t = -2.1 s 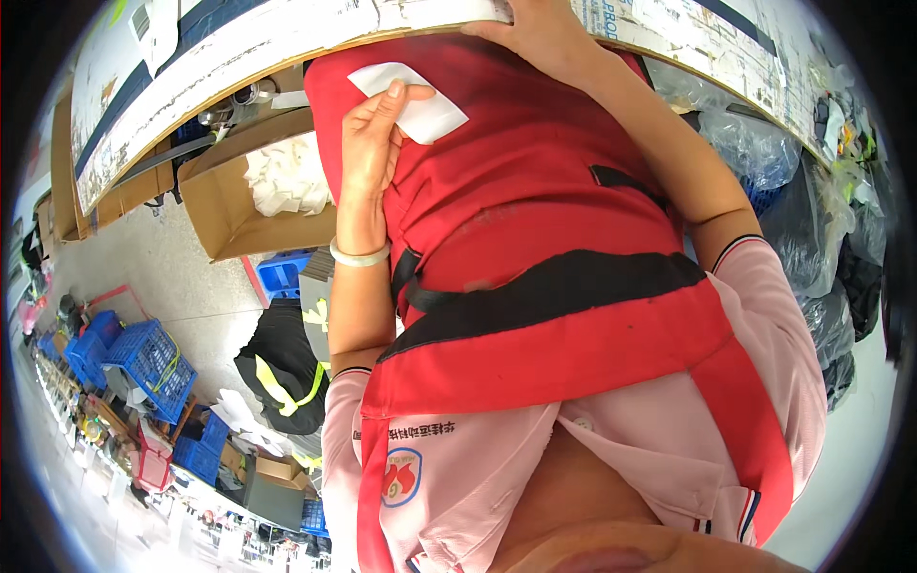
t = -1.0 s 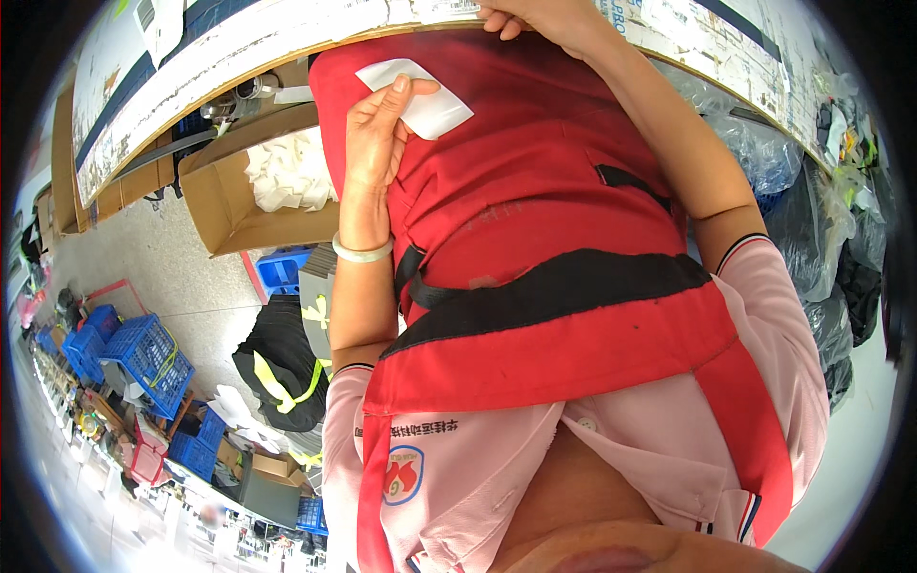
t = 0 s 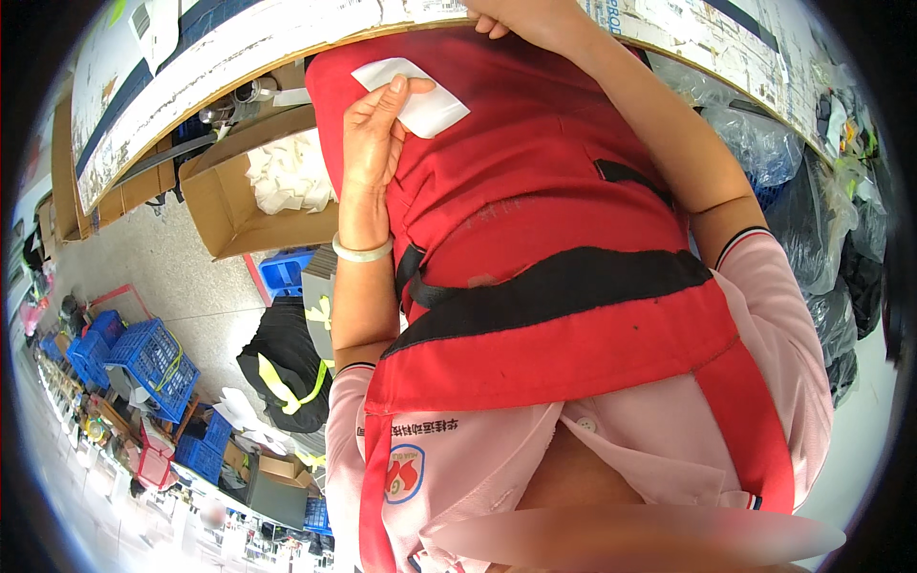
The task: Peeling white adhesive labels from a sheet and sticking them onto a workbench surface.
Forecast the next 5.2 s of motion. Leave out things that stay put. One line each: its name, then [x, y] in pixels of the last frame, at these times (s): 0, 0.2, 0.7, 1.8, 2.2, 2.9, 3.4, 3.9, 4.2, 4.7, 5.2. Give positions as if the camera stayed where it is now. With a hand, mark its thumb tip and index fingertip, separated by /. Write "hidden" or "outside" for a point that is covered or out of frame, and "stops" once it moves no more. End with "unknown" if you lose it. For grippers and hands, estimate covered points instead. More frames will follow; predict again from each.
blank white backing paper: [414, 96] [413, 96] [390, 105] hidden hidden hidden hidden hidden hidden hidden hidden
white barcode label strip: hidden hidden hidden hidden [285, 6] [396, 45] [430, 112] [437, 118] [437, 119] [460, 103] [447, 108]
small white barcode label: hidden hidden hidden hidden hidden hidden hidden hidden [434, 88] [440, 53] [439, 6]
left hand: [393, 80]/[424, 84] [395, 82]/[423, 85] [383, 111]/[391, 93] outside outside [378, 52]/[396, 41] [436, 82]/[443, 77] [443, 84]/[446, 76] [441, 91]/[441, 84] [435, 84]/[436, 73] [425, 86]/[428, 79]
right hand: outside/[470, 2] outside/[476, 1] outside [534, 11]/[529, 5] [505, 21]/[500, 15] [434, 81]/[433, 78] [454, 61]/[453, 66] [464, 87]/[451, 100] [470, 74]/[458, 80] [464, 34]/[462, 34] outside/[475, 0]

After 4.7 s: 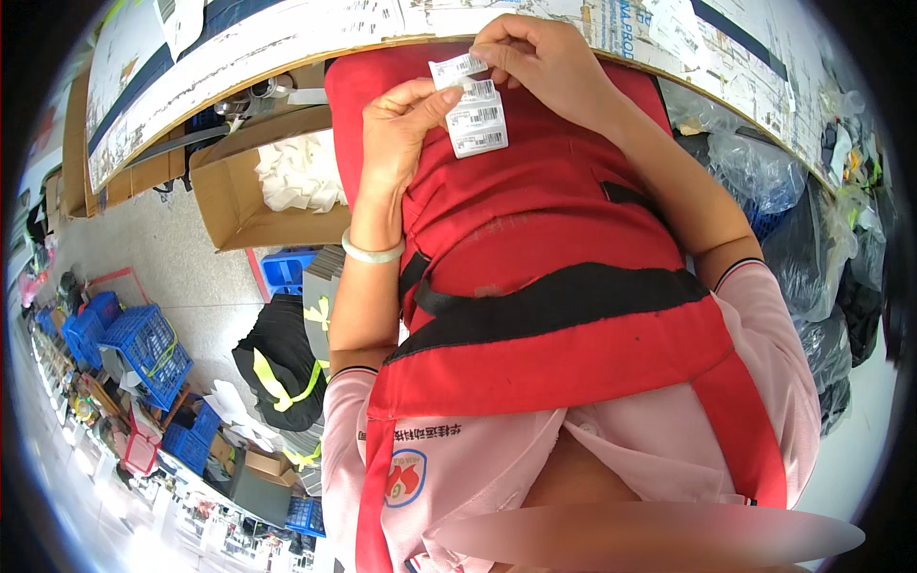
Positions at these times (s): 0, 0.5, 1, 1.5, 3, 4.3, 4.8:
white barcode label strip: [474, 117] [461, 121] [461, 121] [460, 120] [457, 117] [440, 114] [439, 115]
small white barcode label: [458, 67] [461, 20] [457, 19] [453, 18] hidden hidden hidden
small white barcode label: [474, 90] [463, 96] [462, 96] [461, 97] [459, 90] [464, 20] [460, 21]
left hand: [451, 97]/[453, 86] [441, 98]/[444, 91] [442, 100]/[445, 93] [439, 99]/[444, 92] [438, 95]/[440, 89] [419, 80]/[432, 79] [417, 81]/[430, 78]
right hand: [483, 50]/[481, 50] [496, 6]/[496, 17] [490, 7]/[493, 18] [488, 8]/[491, 20] [500, 79]/[497, 79] [492, 6]/[493, 15] [485, 6]/[488, 16]

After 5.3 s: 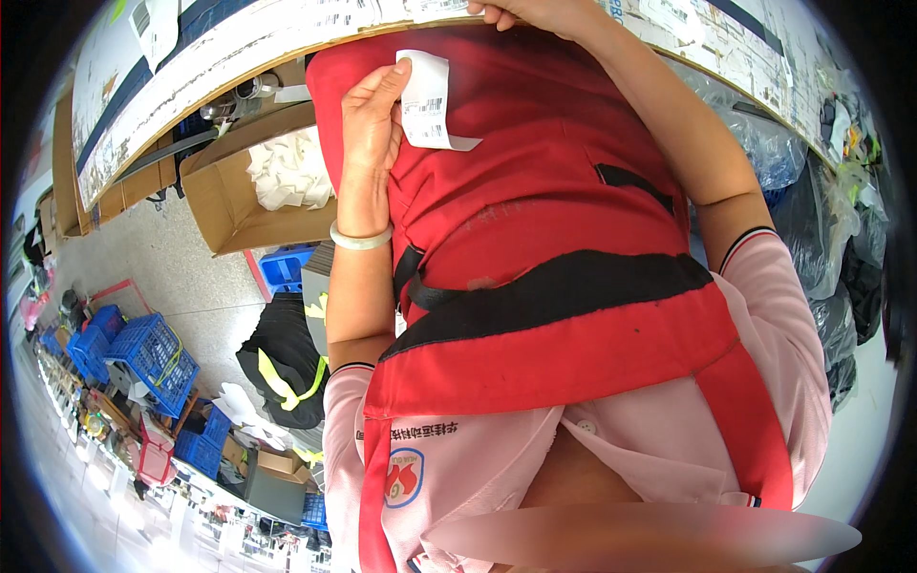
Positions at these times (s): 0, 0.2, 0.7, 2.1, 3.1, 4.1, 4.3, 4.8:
white barcode label strip: [423, 103] [423, 103] [413, 105] [465, 112] [453, 114] [454, 112] [451, 113] [451, 98]
small white barcode label: [440, 6] [436, 6] outside hidden hidden hidden hidden hidden
small white barcode label: hidden hidden hidden [453, 98] [434, 3] outside outside hidden
right hand: outside outside/[467, 1] outside [478, 78]/[474, 77] outside outside outside [658, 10]/outside

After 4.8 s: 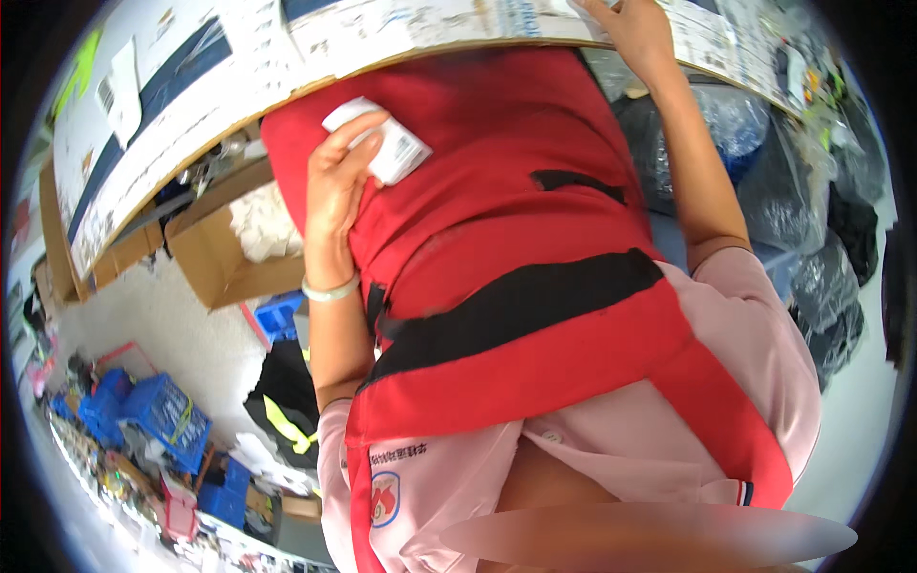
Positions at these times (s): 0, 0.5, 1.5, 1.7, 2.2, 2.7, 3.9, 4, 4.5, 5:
white barcode label strip: [384, 142] [384, 151] [393, 162] [393, 161] [390, 162] [390, 162] [389, 163] [389, 163] [389, 156] [333, 115]
small white barcode label: hidden [373, 137] [361, 51] [351, 57] hidden hidden hidden hidden hidden hidden
left hand: [369, 142]/[374, 122] [381, 143]/[383, 122] [352, 122]/[386, 129] [353, 122]/[384, 128] [352, 121]/[382, 126] [350, 123]/[381, 125] [355, 123]/[380, 125] [355, 124]/[381, 125] [358, 126]/[370, 116] [329, 94]/[318, 77]
right hand: [567, 1]/outside [398, 124]/[401, 128] [381, 33]/[386, 39] [372, 45]/[361, 14] [359, 74]/[322, 29] [355, 81]/[315, 41] [397, 60]/[373, 9] [397, 60]/[373, 9] [395, 55]/[372, 9] [389, 51]/[367, 14]

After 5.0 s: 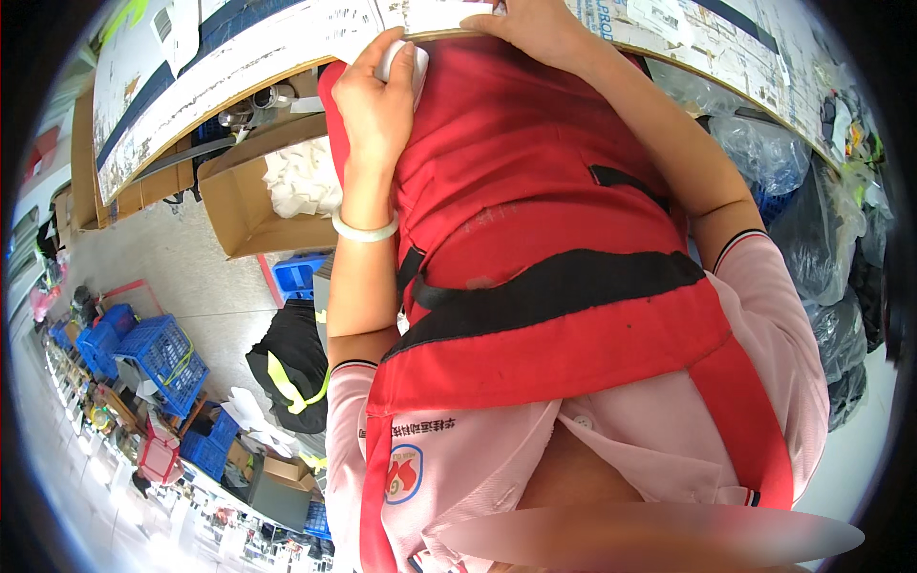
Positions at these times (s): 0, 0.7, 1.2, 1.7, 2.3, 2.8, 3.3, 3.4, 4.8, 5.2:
white barcode label strip: [408, 69] [442, 58] [433, 67] [343, 16] outside stops
stack of white tags: [434, 14] [457, 15] outside outside [469, 7] [478, 11] [479, 18] [479, 16] [500, 15] [491, 15]
left hand: [408, 49]/[399, 31] [434, 35]/[424, 23] [424, 43]/[414, 30] outside [449, 17]/[440, 2] [461, 25]/[454, 12] [473, 27]/[466, 14] [473, 25]/[467, 15] [474, 10]/[469, 5] [479, 30]/outside
right hand: [473, 21]/outside [485, 19]/outside [461, 9]/outside [464, 6]/outside [476, 13]/outside outside outside outside [531, 5]/outside [531, 6]/outside

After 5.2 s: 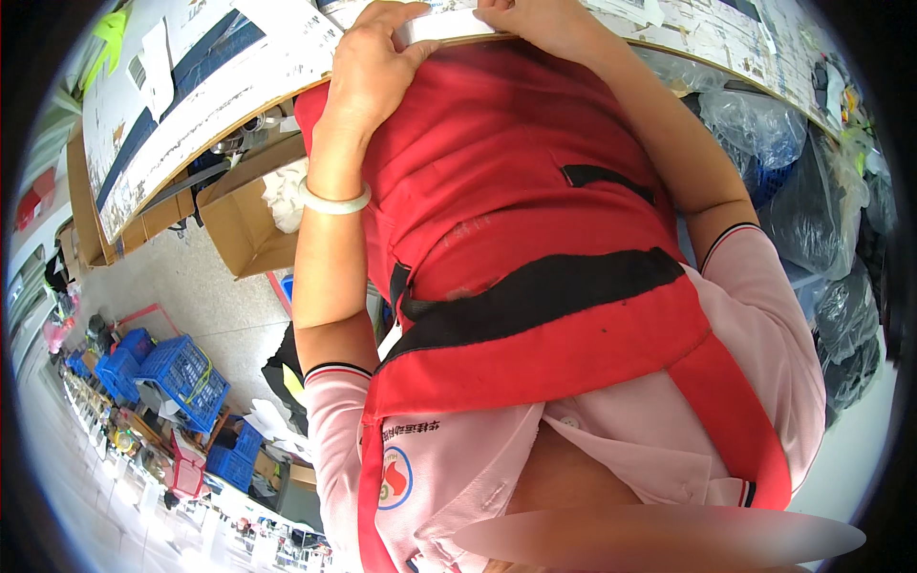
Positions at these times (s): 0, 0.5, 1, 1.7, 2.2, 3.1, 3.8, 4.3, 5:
right hand: [485, 8]/outside [486, 6]/outside [486, 5]/outside outside outside [472, 9]/[475, 18] [469, 9]/[472, 18] [471, 9]/[480, 20] outside

